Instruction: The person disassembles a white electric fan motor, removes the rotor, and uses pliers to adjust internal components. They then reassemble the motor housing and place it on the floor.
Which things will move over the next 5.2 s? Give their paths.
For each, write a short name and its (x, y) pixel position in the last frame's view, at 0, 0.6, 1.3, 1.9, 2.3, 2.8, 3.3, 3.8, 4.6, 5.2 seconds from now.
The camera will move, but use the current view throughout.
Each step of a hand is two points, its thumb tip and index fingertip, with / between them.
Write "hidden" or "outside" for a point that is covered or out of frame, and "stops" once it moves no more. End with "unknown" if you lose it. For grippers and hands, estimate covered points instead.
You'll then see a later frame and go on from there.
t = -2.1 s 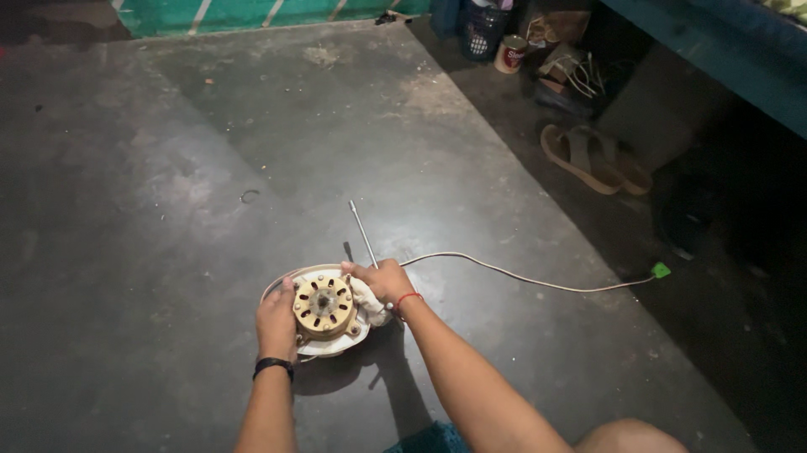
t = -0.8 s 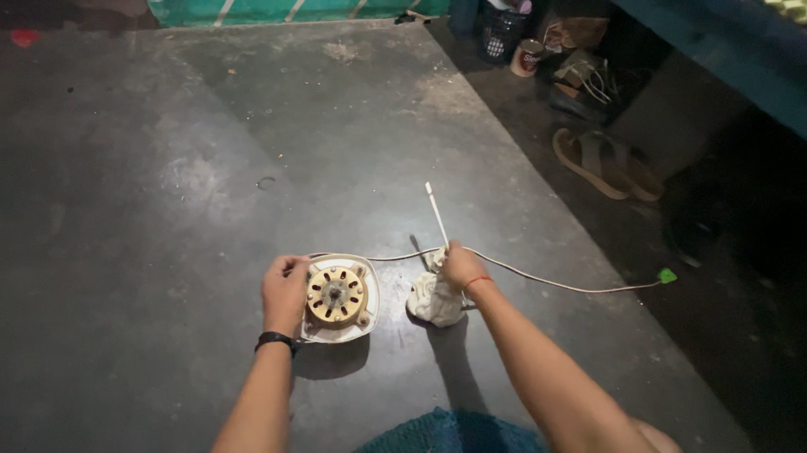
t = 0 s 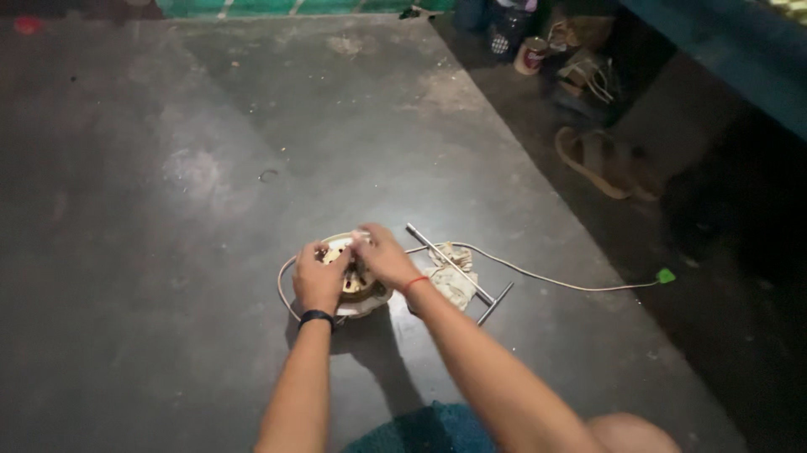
left hand: (350, 248)/(325, 247) (355, 244)/(320, 245) (351, 242)/(312, 248) (352, 248)/(312, 250) (353, 248)/(310, 247) (352, 248)/(314, 249) (341, 254)/(303, 244) (341, 257)/(307, 241) (353, 253)/(307, 240) (361, 254)/(329, 249)
right hand: (359, 241)/(364, 228) (366, 240)/(376, 234) (362, 242)/(372, 232) (370, 237)/(357, 234) (378, 239)/(369, 238) (367, 241)/(374, 239) (351, 234)/(341, 230) (327, 260)/(327, 256) (321, 256)/(325, 250) (365, 209)/(352, 209)

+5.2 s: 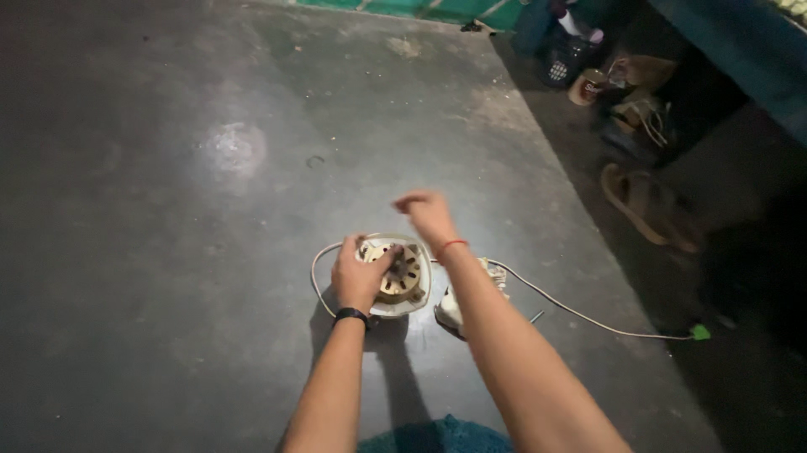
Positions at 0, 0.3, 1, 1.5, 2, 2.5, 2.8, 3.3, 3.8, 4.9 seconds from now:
white fan motor with cord: (393, 274) (391, 274) (388, 274) (397, 255) (393, 281) (385, 280) (385, 278) (388, 275) (390, 273) (397, 266)
left hand: (397, 251)/(365, 241) (396, 252)/(364, 240) (371, 237)/(361, 248) (366, 266)/(363, 265) (362, 312)/(368, 316) (337, 302)/(352, 300) (340, 300)/(359, 298) (351, 299)/(362, 300) (352, 292)/(361, 300) (354, 317)/(355, 315)
right hand: (407, 208)/(393, 205) (426, 247)/(415, 246) (415, 262)/(412, 258) (421, 286)/(423, 278) (380, 265)/(432, 235) (381, 269)/(411, 245) (382, 268)/(412, 243) (384, 265)/(415, 242) (385, 265)/(418, 241) (386, 259)/(424, 233)

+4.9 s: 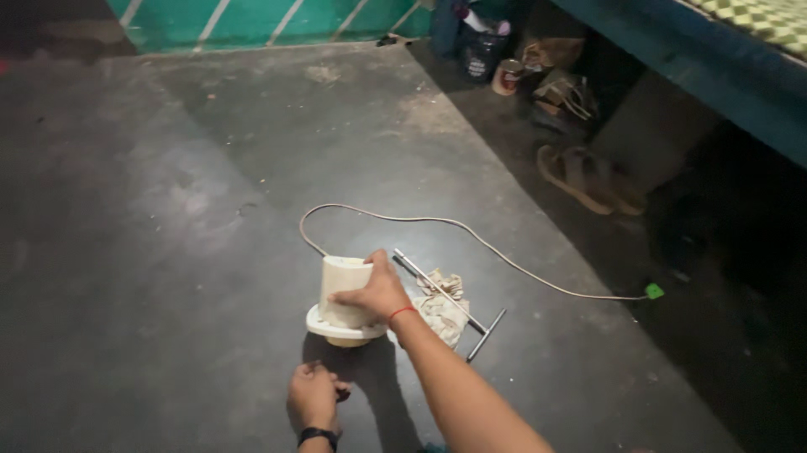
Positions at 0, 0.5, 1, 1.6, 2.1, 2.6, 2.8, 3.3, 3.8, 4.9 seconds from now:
white fan motor with cord: (347, 303) (362, 298) (382, 299) (376, 304) stops
left hand: (320, 366)/(322, 364) (345, 361)/(338, 353) (371, 342)/(370, 333) (374, 352)/(371, 341) (388, 369)/(380, 349) (391, 365)/(381, 351) (386, 369)/(388, 352) (386, 371)/(395, 365) (400, 359)/(398, 364) (349, 309)/(350, 317)
right hand: (333, 299)/(369, 264) (358, 281)/(396, 265) (398, 271)/(404, 267) (358, 276)/(408, 259) (363, 281)/(410, 262) (363, 280)/(407, 262) (365, 281)/(403, 264) (366, 281)/(412, 263) (365, 282)/(411, 264) (366, 283)/(402, 263)

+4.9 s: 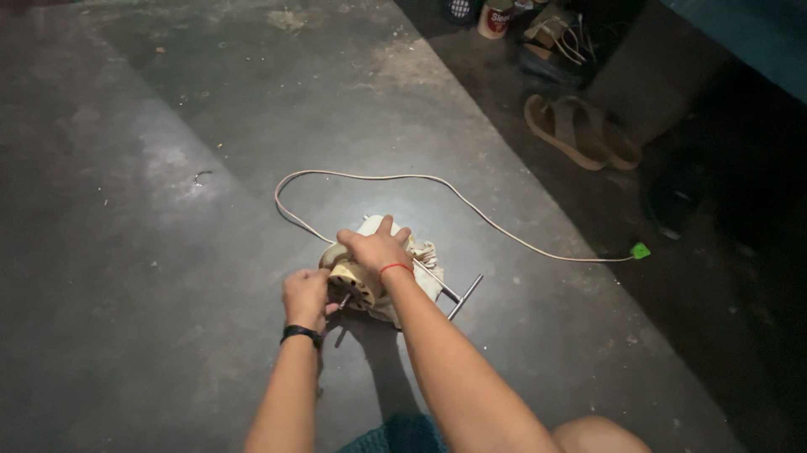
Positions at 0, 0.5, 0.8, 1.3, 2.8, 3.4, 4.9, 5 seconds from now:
left hand: (327, 267)/(329, 275) (308, 264)/(320, 272) (312, 246)/(311, 275) (298, 245)/(326, 267) (314, 269)/(319, 294) (322, 273)/(322, 281) (316, 286)/(320, 291) (320, 283)/(324, 289)

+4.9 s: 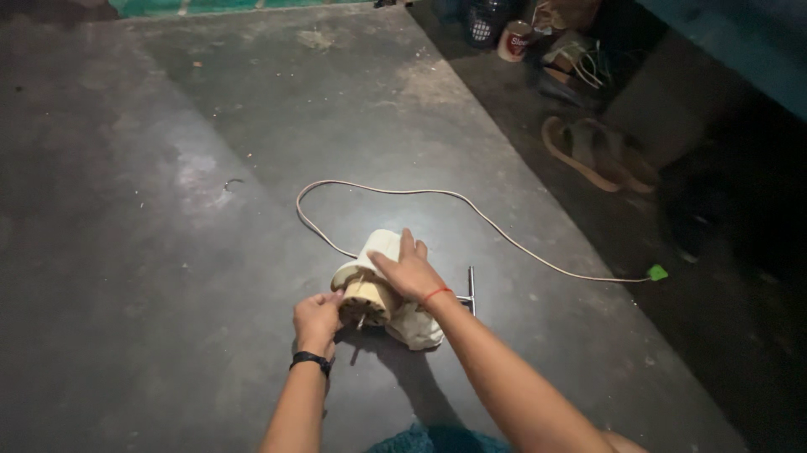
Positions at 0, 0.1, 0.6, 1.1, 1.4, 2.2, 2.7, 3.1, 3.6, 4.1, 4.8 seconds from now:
white fan motor with cord: (371, 279) (373, 277) (370, 272) (368, 269) (369, 269) (367, 267) (372, 264) (354, 266) (368, 260) (352, 260) (337, 253)
metal T-handle socket wrench: (464, 298) (464, 298) (464, 298) (464, 298) (464, 298) (464, 298) (464, 298) (444, 296) (452, 292) (511, 302) (450, 306)
left hand: (340, 291)/(343, 296) (344, 289)/(347, 295) (335, 290)/(348, 292) (368, 303)/(368, 318) (368, 303)/(368, 316) (349, 286)/(342, 293) (379, 284)/(383, 263) (385, 296)/(381, 257) (390, 297)/(371, 256) (396, 275)/(364, 251) (382, 250)/(343, 242)
right hand: (371, 255)/(413, 235) (371, 249)/(408, 235) (374, 246)/(399, 231) (372, 254)/(370, 244) (370, 243)/(389, 230) (380, 237)/(396, 230) (428, 292)/(427, 276) (437, 299)/(433, 292) (473, 294)/(478, 293) (484, 285)/(489, 295) (476, 315)/(482, 332)

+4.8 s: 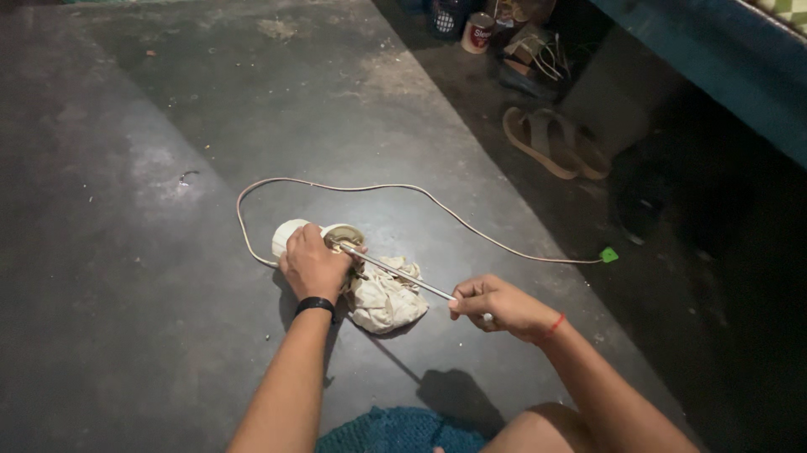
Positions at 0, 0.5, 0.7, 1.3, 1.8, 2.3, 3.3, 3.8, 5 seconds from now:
metal T-handle socket wrench: (414, 281) (415, 280) (416, 281) (424, 276) (422, 275) (433, 283) (462, 310) stops
left hand: (362, 246)/(323, 238) (364, 250)/(324, 242) (363, 250)/(324, 244) (360, 256)/(327, 244) (365, 256)/(329, 241) (370, 262)/(330, 241) (337, 255)/(329, 243) (337, 259)/(334, 245) (741, 370)/(763, 308)
right hand: (449, 306)/(456, 321) (453, 300)/(455, 316) (452, 302)/(454, 318) (458, 279)/(451, 298) (460, 289)/(462, 302) (461, 308)/(467, 306) (340, 251)/(347, 250) (349, 262)/(354, 258) outside

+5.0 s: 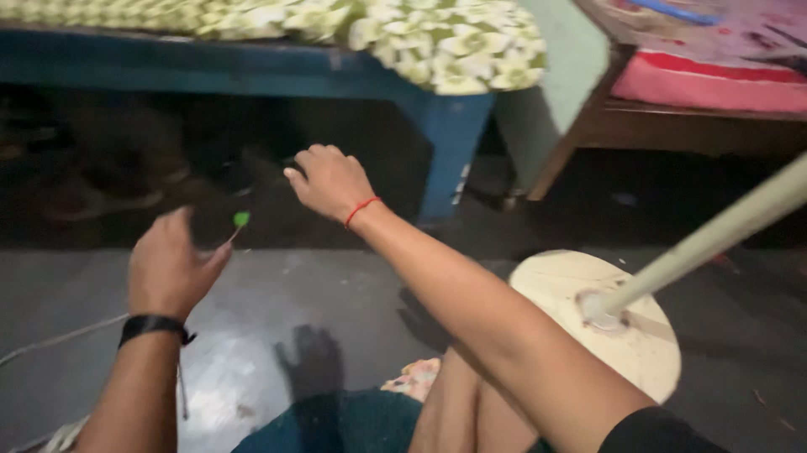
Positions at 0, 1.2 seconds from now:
left hand: (223, 247)/(184, 209) (755, 36)/outside

